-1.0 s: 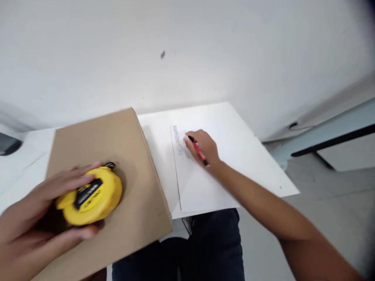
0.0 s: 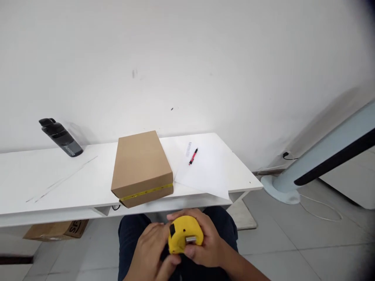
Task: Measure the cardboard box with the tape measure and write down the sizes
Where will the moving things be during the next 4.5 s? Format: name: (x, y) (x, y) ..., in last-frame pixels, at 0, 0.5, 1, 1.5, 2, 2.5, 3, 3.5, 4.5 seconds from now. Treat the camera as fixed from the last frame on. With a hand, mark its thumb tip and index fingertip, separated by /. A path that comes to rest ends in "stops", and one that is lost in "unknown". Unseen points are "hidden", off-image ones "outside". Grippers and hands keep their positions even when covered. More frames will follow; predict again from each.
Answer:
cardboard box with yellow tape: (141, 168) (141, 168) (141, 168) (141, 168) (141, 168) (141, 168) (141, 168) (127, 166) (118, 167)
yellow tape measure: (185, 234) (171, 241) (168, 196) (190, 160) (181, 163) (189, 170) (215, 175) (207, 170) (128, 188)
left hand: (178, 255)/(182, 228) (153, 265)/(154, 250) (83, 210)/(76, 205) (102, 194)/(109, 188) (114, 195)/(118, 183) (138, 197)/(142, 195) (201, 202)/(197, 180) (151, 176)/(146, 179) (110, 204)/(111, 205)
right hand: (184, 256)/(175, 221) (167, 243)/(163, 234) (168, 204)/(163, 190) (201, 156)/(193, 162) (188, 163)/(180, 163) (196, 169)/(189, 161) (228, 175)/(217, 171) (215, 169)/(205, 175) (127, 193)/(125, 182)

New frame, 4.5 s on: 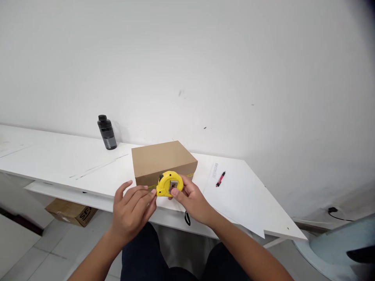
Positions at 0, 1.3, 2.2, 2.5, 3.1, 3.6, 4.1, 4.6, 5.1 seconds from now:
cardboard box with yellow tape: (163, 162) (163, 162) (167, 161) (168, 161) (172, 168) (172, 163) stops
yellow tape measure: (170, 184) (205, 160) (203, 176) (194, 176) (203, 184) (194, 203) (198, 202) (191, 193) (208, 156)
left hand: (151, 194)/(155, 194) (129, 169)/(133, 169) unknown
right hand: (171, 188)/(167, 178) (208, 160)/(207, 156) (203, 175)/(199, 177) (192, 174)/(192, 178) (201, 180)/(199, 186) (197, 191)/(191, 205) (208, 191)/(197, 203) (201, 189)/(188, 192) (216, 153)/(208, 153)

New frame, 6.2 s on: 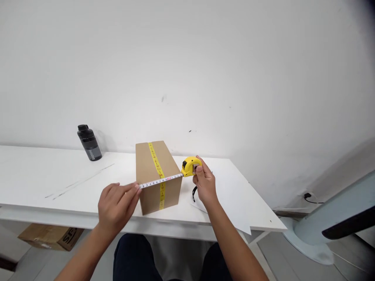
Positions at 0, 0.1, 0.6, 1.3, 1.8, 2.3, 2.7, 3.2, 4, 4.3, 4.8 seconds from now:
yellow tape measure: (191, 166) (196, 178) (203, 210) (193, 173) (206, 198) (208, 199) stops
red and black pen: (209, 179) (209, 179) (209, 179) (209, 181) (222, 179) (222, 178) (222, 180) (221, 179) (223, 179) (222, 178) (222, 176)
left hand: (136, 192)/(139, 192) (145, 203)/(149, 205) (207, 235)/(193, 209) (199, 176)/(192, 176) (209, 205)/(211, 194) stops
right hand: (199, 165)/(195, 158) (202, 178)/(197, 168) (211, 208)/(206, 198) (218, 176)/(211, 175) (212, 174)/(210, 169) (207, 179)/(209, 184) stops

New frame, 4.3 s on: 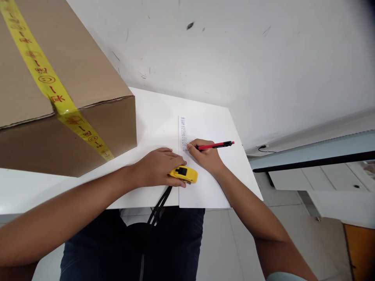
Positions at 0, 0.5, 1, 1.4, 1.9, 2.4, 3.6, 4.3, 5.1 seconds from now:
cardboard box with yellow tape: (57, 94) (57, 94) (57, 94) (57, 94) (57, 94) (57, 94) (57, 94) (65, 110) (99, 146)
red and black pen: (212, 146) (212, 143) (213, 142) (212, 143) (217, 148) (192, 135) (188, 151) stops
left hand: (185, 187)/(185, 168) (185, 188)/(185, 169) (185, 188)/(185, 168) (185, 188)/(185, 169) (186, 188)/(185, 168) (185, 185)/(181, 169) outside/(1, 254) outside/(15, 150) outside/(28, 178)
right hand: (187, 145)/(189, 153) (189, 144)/(191, 151) (189, 144)/(192, 151) (189, 145)/(192, 153) (192, 140)/(192, 144) (204, 136)/(201, 130) unknown

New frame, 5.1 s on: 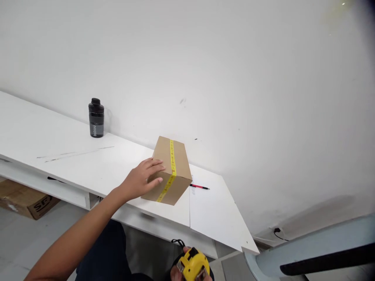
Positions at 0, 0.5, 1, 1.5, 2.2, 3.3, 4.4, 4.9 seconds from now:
yellow tape measure: hidden (184, 245) (189, 246) (230, 193) (208, 178) (202, 223) (187, 225) (172, 200)
left hand: (158, 178)/(163, 169) (163, 185)/(169, 173) (173, 263)/(191, 244) (139, 150)/(142, 146) (155, 169)/(158, 161) (176, 220)/(184, 223) (145, 175)/(151, 167) (153, 206)/(162, 191)

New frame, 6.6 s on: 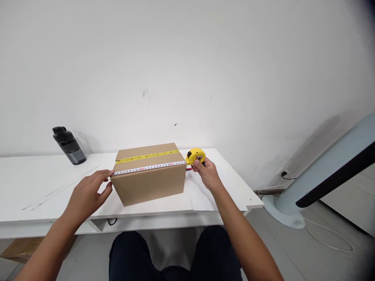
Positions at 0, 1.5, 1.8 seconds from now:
yellow tape measure: (196, 157) (203, 200) hidden
left hand: (109, 183)/(113, 172) (140, 207)/(131, 189) (120, 194)/(125, 187)
right hand: (194, 160)/(194, 161) (202, 200)/(200, 201) unknown

